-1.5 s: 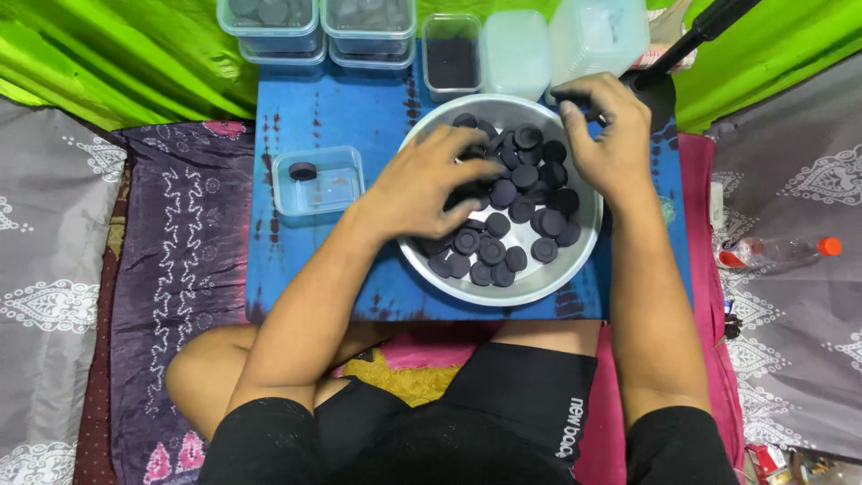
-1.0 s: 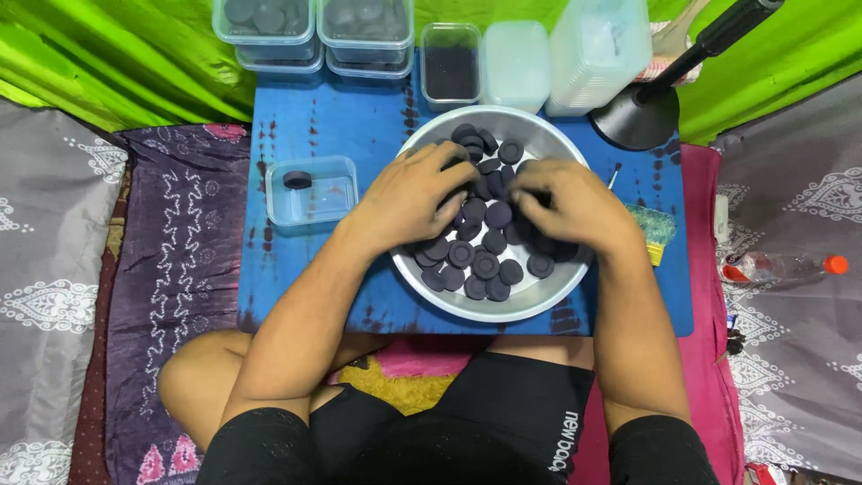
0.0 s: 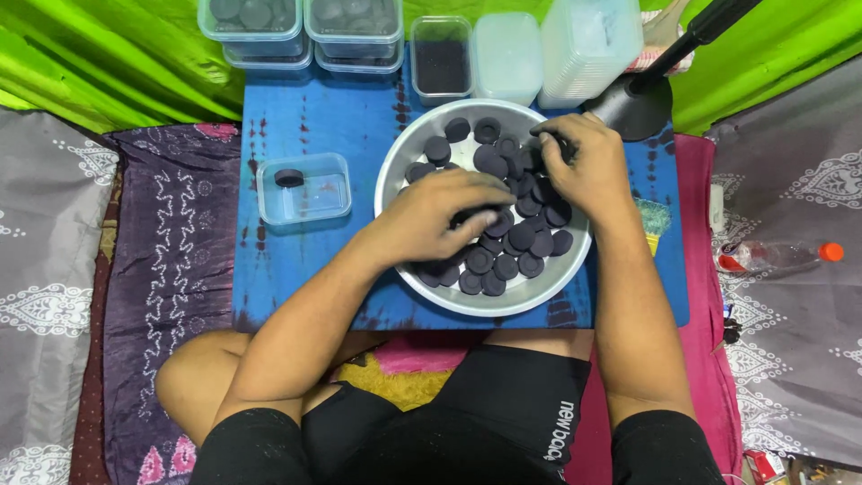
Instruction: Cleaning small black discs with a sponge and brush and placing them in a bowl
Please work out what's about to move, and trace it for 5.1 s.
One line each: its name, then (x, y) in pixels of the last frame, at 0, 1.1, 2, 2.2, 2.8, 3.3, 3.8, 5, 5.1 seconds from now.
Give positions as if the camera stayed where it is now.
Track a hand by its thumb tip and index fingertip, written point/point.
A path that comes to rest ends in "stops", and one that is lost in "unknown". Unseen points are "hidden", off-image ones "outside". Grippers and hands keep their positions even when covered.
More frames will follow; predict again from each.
pile of small black discs: (490, 210) (478, 217) stops
left hand: (493, 218)/(509, 202) (451, 164)/(457, 154) (454, 183)/(455, 140) (441, 157)/(442, 137) (436, 152)/(436, 138) (452, 172)/(451, 146) (478, 260)/(504, 211) (461, 188)/(464, 183) (459, 173)/(466, 158)
right hand: (543, 135)/(534, 132) (492, 207)/(483, 175) (512, 169)/(507, 144) (479, 239)/(462, 205) (489, 199)/(473, 182) (500, 211)/(484, 199) (552, 140)/(538, 135) (500, 185)/(486, 144) (490, 196)/(477, 179)

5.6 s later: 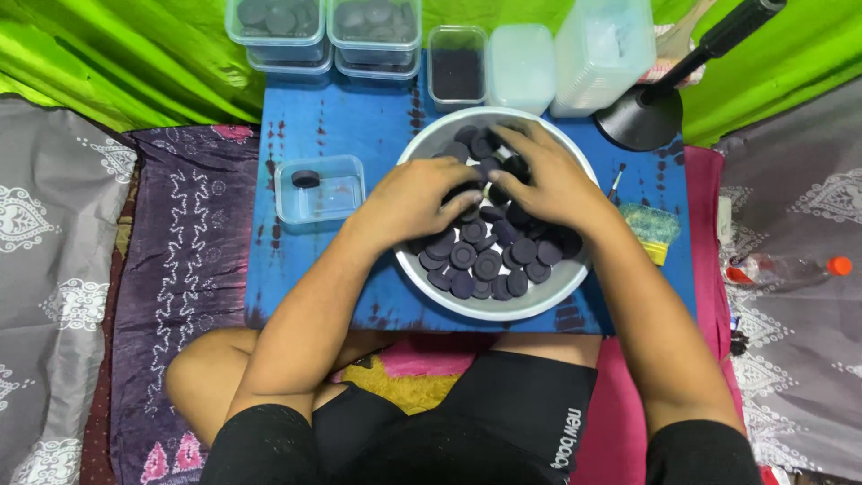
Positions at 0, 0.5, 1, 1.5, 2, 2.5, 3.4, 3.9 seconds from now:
pile of small black discs: (493, 221) (488, 223) (481, 232) (485, 244) (485, 250) (499, 249) (500, 238) (495, 237)
left hand: (473, 199)/(480, 180) (432, 224)/(437, 189) (396, 230)/(420, 188) (417, 286)/(444, 244) (463, 352)/(480, 326) (490, 256)/(513, 217) (529, 298)/(524, 235) (539, 329)/(535, 297)
right hand: (492, 176)/(487, 127) (470, 165)/(474, 124) (473, 264)/(472, 242) (535, 260)/(544, 209) (550, 279)/(545, 247) (565, 293)/(548, 266) (562, 292)/(547, 269) (566, 294)/(551, 298)

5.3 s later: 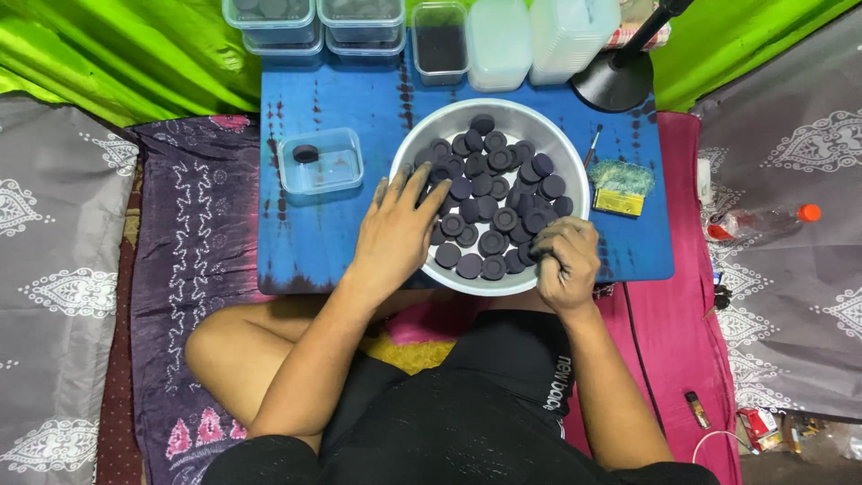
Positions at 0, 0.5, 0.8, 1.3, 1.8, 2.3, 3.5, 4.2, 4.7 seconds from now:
thin red-handled paintbrush: (591, 151) (591, 151) (591, 151) (591, 151) (591, 151) hidden (595, 80) (573, 118) (575, 123)
small black disc: hidden hidden hidden hidden hidden hidden (464, 66) (477, 85) (478, 85)
pile of small black discs: (493, 198) (484, 191) (482, 192) (479, 190) (482, 188) (478, 179) (471, 172) stops
left hand: (430, 218)/(447, 184) (419, 211)/(432, 192) (419, 212)/(433, 196) (491, 217)/(513, 179) (467, 230)/(463, 198) (445, 210)/(444, 182) (460, 78)/(469, 31) (467, 83)/(483, 60) (466, 80)/(483, 56)
right hand: (548, 245)/(534, 259) (533, 241)/(551, 193) (522, 239)/(541, 210) (497, 235)/(515, 196) (594, 200)/(587, 178) (592, 185)/(577, 174) (562, 50)/(549, 47) (528, 94)/(519, 93) (520, 107)/(513, 105)

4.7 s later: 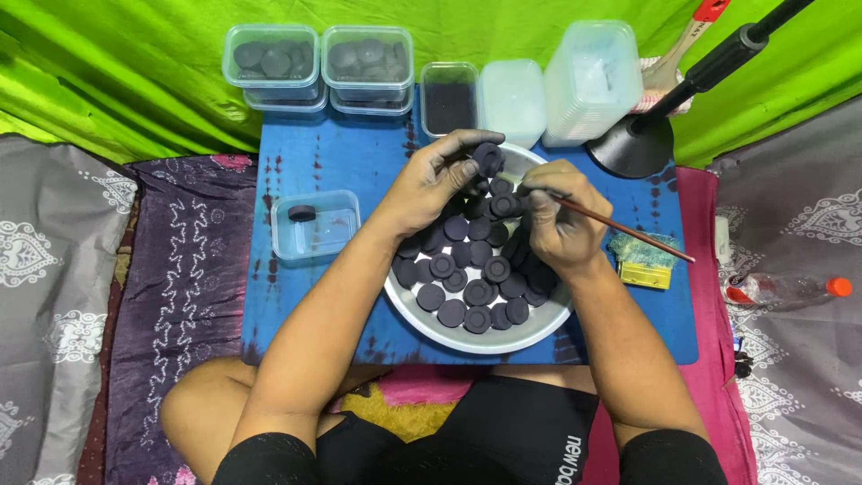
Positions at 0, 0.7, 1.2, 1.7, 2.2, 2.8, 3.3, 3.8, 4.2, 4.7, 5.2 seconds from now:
thin red-handled paintbrush: (597, 217) (599, 208) (590, 219) (576, 219) (587, 211) (589, 210) (593, 215) (592, 217) (583, 219) stops
right hand: (535, 192)/(527, 185) (549, 176)/(537, 172) (535, 188)/(525, 182) (521, 191)/(512, 184) (539, 181)/(527, 175) (539, 180)/(528, 173) (538, 189)/(524, 185) (538, 188)/(525, 184) (529, 193)/(515, 187) (533, 189)/(520, 183) (536, 191)/(522, 184)

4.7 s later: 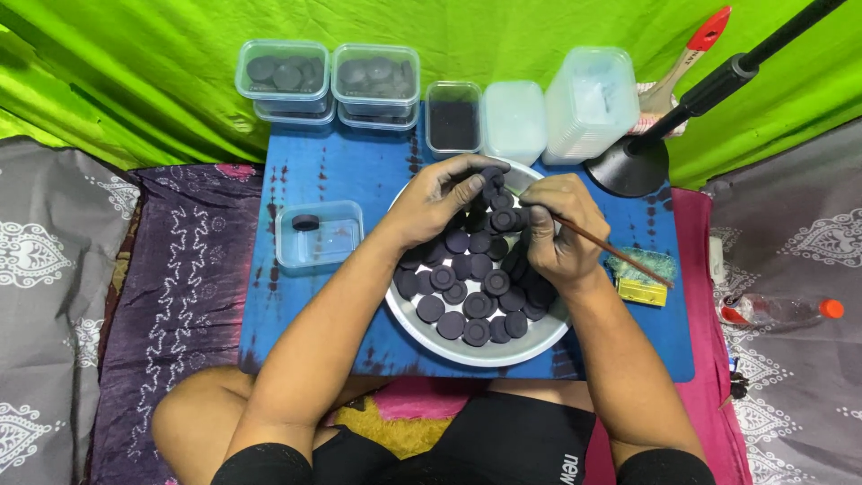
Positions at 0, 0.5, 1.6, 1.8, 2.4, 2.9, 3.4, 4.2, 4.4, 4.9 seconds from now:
thin red-handled paintbrush: (585, 234) (587, 233) (600, 228) (606, 230) (599, 231) (591, 242) (587, 242) stops
right hand: (536, 206)/(523, 200) (539, 208)/(525, 200) (545, 202)/(531, 208) (561, 200)/(545, 194) (551, 200)/(537, 192) (537, 210)/(522, 205) (528, 221)/(513, 216) (529, 215)/(515, 210) (526, 218)/(510, 214) (533, 211)/(519, 209)

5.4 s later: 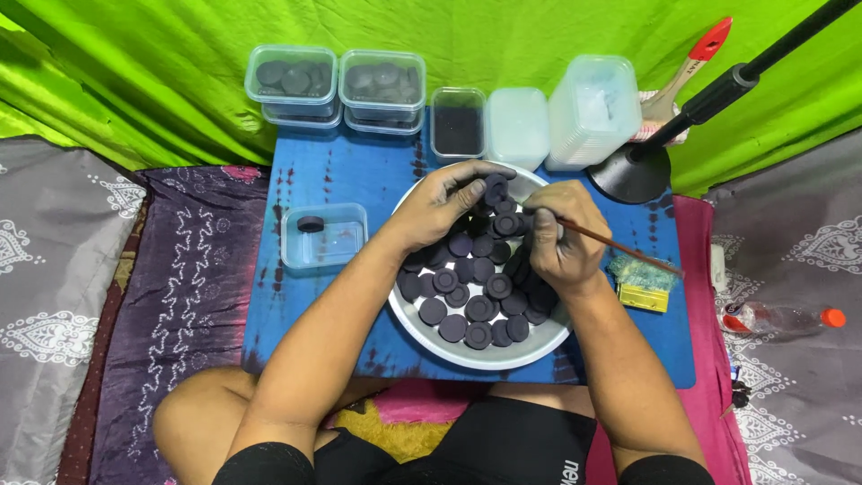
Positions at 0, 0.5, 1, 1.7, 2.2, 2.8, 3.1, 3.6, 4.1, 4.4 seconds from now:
thin red-handled paintbrush: (591, 234) (603, 243) (602, 239) (586, 241) (582, 236) (589, 244) (596, 245) (602, 239) (618, 236) (618, 267)
right hand: (543, 209)/(525, 206) (555, 213)/(534, 204) (554, 209)/(535, 203) (530, 222)/(515, 219) (529, 219)/(512, 218) (540, 216)/(520, 207) (549, 211)/(530, 200) (553, 208)/(533, 197) (569, 197)/(562, 183) (620, 244)/(601, 226)

